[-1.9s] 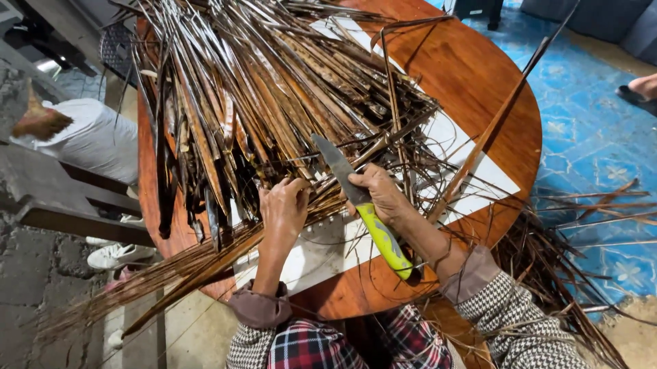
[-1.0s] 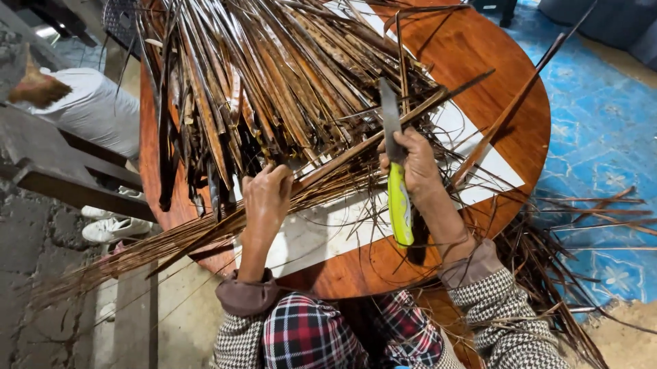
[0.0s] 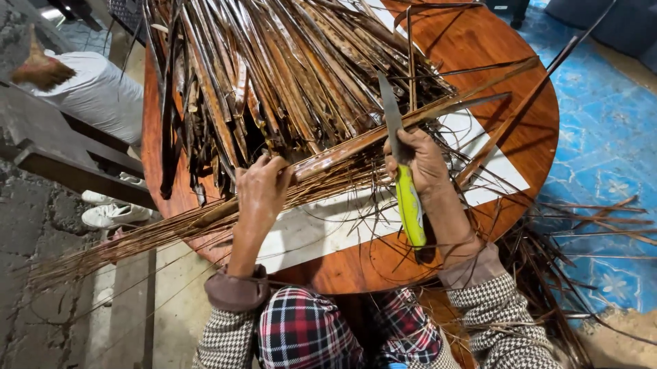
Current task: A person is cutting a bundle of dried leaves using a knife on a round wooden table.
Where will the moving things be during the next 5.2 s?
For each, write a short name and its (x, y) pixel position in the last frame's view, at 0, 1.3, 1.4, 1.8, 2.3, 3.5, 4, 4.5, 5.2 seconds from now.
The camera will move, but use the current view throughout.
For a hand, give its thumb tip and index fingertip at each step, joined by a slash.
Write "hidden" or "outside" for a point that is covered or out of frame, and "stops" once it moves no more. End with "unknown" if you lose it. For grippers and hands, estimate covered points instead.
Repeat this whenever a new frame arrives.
knife with green handle: (402, 164) (402, 171) (402, 166) (408, 156) (400, 163) (411, 150) (412, 153) (408, 161) (405, 161)
single dried palm leaf with thin midrib: (359, 144) (375, 120) (381, 110) (386, 91) (385, 88) (403, 111) (405, 115) (407, 108) (404, 101)
left hand: (288, 172)/(287, 173) (306, 157)/(303, 159) (313, 144)/(313, 147) (315, 128)/(313, 130) (309, 125)/(310, 126) (304, 158)/(303, 155) (299, 170)/(299, 168) (318, 160)/(317, 163) (327, 167)/(322, 168)
right hand: (396, 131)/(397, 142) (400, 134)/(396, 126) (396, 132)/(387, 124) (375, 150)/(368, 124) (365, 160)/(360, 135) (379, 147)/(388, 120) (381, 147)/(389, 122) (372, 153)/(384, 135) (374, 157)/(382, 135)

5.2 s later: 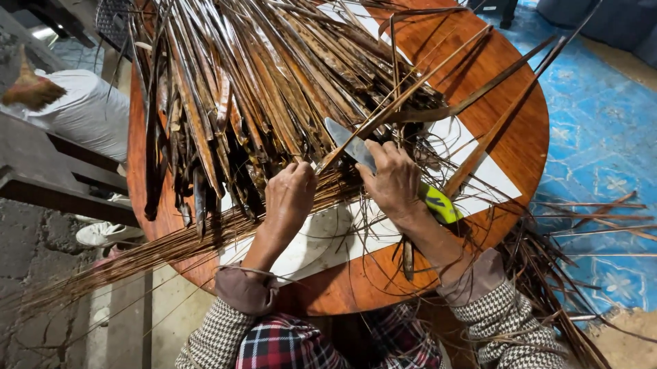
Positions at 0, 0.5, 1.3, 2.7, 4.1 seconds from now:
knife with green handle: (392, 171) (395, 174) (399, 186) (395, 201) (382, 199)
single dried palm leaf with thin midrib: (388, 111) (391, 105) (389, 103) (386, 104) (315, 68)
left hand: (313, 180)/(308, 181) (323, 172)/(320, 174) (343, 147)/(335, 143) (352, 127)/(354, 129) (315, 115)/(319, 118)
right hand: (360, 169)/(368, 146) (360, 163)/(368, 143) (364, 179)/(361, 152) (362, 190)/(353, 174) (355, 201)/(343, 165)

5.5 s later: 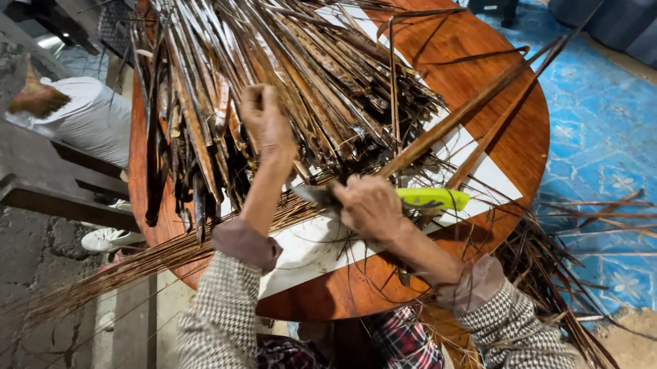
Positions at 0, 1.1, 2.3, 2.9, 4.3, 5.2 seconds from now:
knife with green handle: (380, 198) (386, 178) (351, 212) (347, 219) (373, 196) (362, 205)
single dried palm leaf with thin midrib: (249, 67) (301, 81) (357, 128) (373, 119) (372, 128) (375, 128)
left hand: (272, 84)/(273, 87) (280, 133)/(283, 135) (302, 170)/(309, 165) (297, 178)/(299, 178) (309, 187)/(309, 190) (313, 184)/(313, 185)
right hand: (343, 205)/(341, 193) (364, 154)/(361, 161) (332, 183)/(324, 163) (328, 193)/(318, 173) (358, 168)/(354, 156) (345, 175)/(341, 161)

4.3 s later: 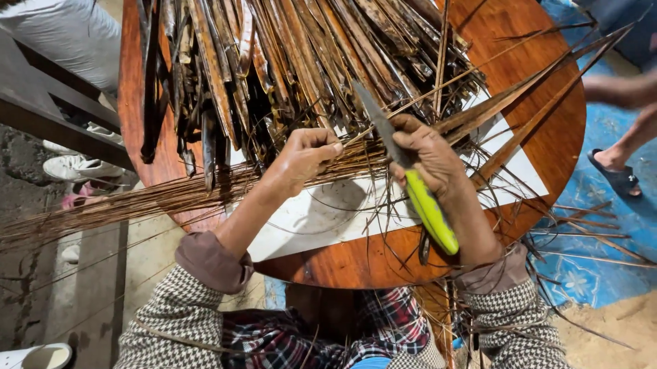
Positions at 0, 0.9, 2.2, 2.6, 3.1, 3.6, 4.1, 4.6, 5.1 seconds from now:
knife with green handle: (407, 170) (397, 178) (388, 189) (387, 188) (406, 171) (417, 163) (392, 184) (389, 189) (388, 188)
single dried palm leaf with thin midrib: (426, 95) (432, 96) (417, 81) (416, 88) (424, 93) (426, 97) (423, 88) (366, 102) (414, 93)
left hand: (344, 150)/(343, 152) (348, 147)/(348, 148) (343, 142)/(344, 145) (351, 147)/(346, 148) (350, 151)/(350, 158) (351, 152)/(352, 160) (353, 143)/(355, 148) (336, 135)/(335, 136) (350, 152)/(350, 148)
right hand: (396, 137)/(394, 123) (384, 143)/(382, 127) (369, 160)/(359, 137) (368, 159)/(358, 136) (392, 143)/(391, 130) (410, 130)/(410, 120) (374, 153)/(371, 131) (371, 159)/(362, 138) (369, 161)/(363, 143)

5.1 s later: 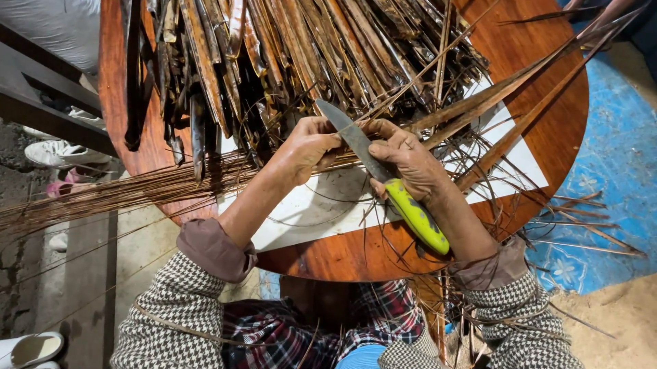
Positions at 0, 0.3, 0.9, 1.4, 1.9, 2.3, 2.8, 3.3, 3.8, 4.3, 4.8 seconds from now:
knife with green handle: (386, 178) (392, 173) (383, 180) (395, 171) (396, 170) (392, 173) (396, 174) (408, 159) (395, 172) (395, 171) (387, 169)
single dried palm leaf with thin midrib: (416, 78) (419, 82) (431, 77) (427, 78) (422, 83) (411, 84) (410, 88) (421, 95) (436, 82) (437, 90) (423, 80)
left hand: (347, 141)/(347, 136) (349, 138)/(345, 137) (345, 137)/(347, 132) (346, 138)/(346, 137) (341, 140)/(343, 142) (344, 141)/(345, 140) (343, 143)/(344, 141) (333, 143)/(335, 143) (359, 126)/(368, 114) (355, 128)/(358, 126) (358, 115)/(357, 124)
right hand: (367, 150)/(361, 131) (376, 144)/(373, 127) (362, 151)/(358, 128) (381, 140)/(374, 121) (382, 136)/(377, 117) (376, 142)/(373, 126) (379, 139)/(376, 122) (400, 126)/(403, 112) (379, 141)/(382, 123) (380, 136)/(381, 118) (374, 136)/(369, 120)

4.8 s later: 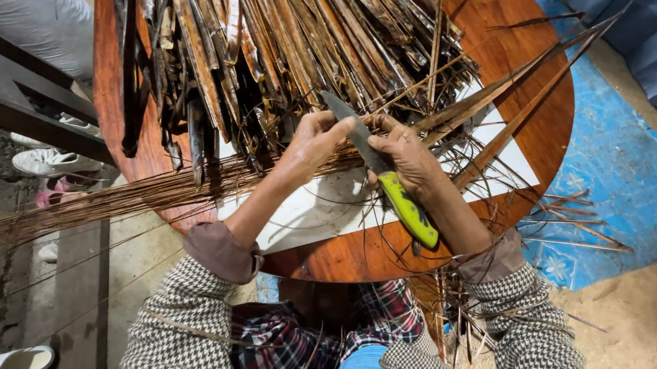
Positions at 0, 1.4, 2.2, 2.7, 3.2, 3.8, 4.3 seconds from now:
knife with green handle: (383, 171) (398, 155) (396, 161) (424, 141) (370, 185) (400, 160) (384, 173)
single dried palm leaf with thin midrib: (416, 85) (402, 90) (405, 92) (401, 100) (416, 89) (408, 86) (392, 98)
left hand: (353, 119)/(353, 128) (329, 142)/(334, 143) (326, 147)/(326, 149) (312, 151)/(313, 154) (330, 144)/(334, 147) (327, 148)/(329, 152) (343, 136)/(347, 141)
right hand: (370, 140)/(364, 123) (385, 129)/(383, 116) (383, 137)/(381, 124) (419, 114)/(417, 105) (352, 162)/(344, 139) (389, 137)/(387, 126) (368, 147)/(369, 127)

